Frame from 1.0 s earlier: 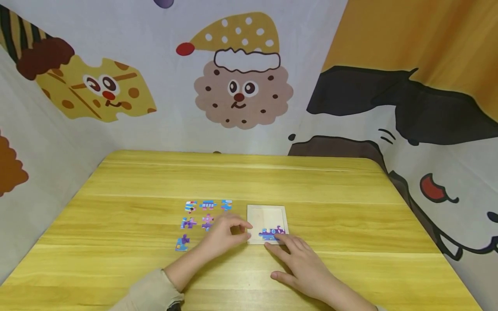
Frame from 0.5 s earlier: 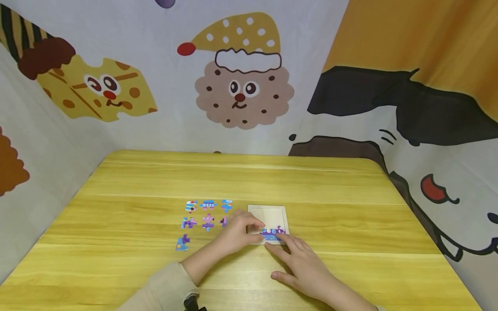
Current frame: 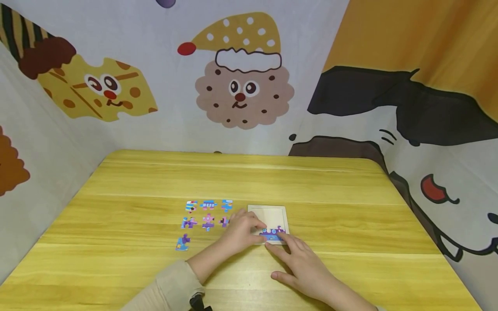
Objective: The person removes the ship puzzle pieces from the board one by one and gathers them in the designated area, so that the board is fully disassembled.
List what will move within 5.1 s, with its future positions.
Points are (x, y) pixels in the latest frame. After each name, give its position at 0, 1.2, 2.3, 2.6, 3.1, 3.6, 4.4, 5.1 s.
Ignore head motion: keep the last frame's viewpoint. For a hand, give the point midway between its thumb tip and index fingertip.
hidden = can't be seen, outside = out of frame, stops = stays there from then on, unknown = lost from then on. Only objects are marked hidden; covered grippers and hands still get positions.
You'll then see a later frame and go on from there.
blue and purple edge puzzle piece: (270, 234) (270, 234) (266, 224) (257, 224) (235, 230) (219, 241) (208, 244) (208, 245)
left hand: (268, 237) (268, 236) (263, 222) (253, 223) (231, 230) (215, 240) (204, 243) (205, 245)

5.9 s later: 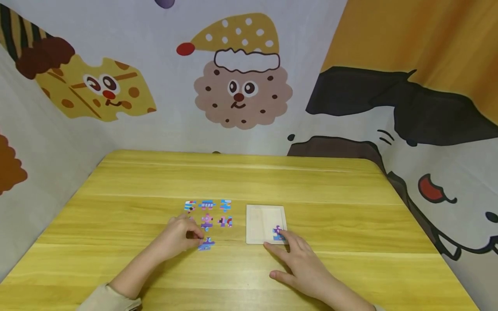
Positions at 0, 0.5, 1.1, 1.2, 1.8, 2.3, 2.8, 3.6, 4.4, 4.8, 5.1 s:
left hand: (204, 244) (205, 243) (218, 236) (223, 235) (250, 235) (270, 231) (280, 234) (282, 235) (281, 231) (278, 228) (276, 226)
right hand: (268, 260) (268, 260) (280, 258) (283, 258) (288, 261) stops

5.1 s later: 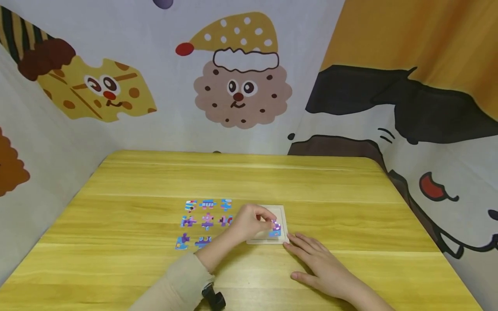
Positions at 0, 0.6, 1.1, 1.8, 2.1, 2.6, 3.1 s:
blue and purple corner puzzle piece: (275, 229) (255, 230) (237, 234) (224, 240) stops
left hand: (276, 225) (256, 225) (238, 229) (226, 236) stops

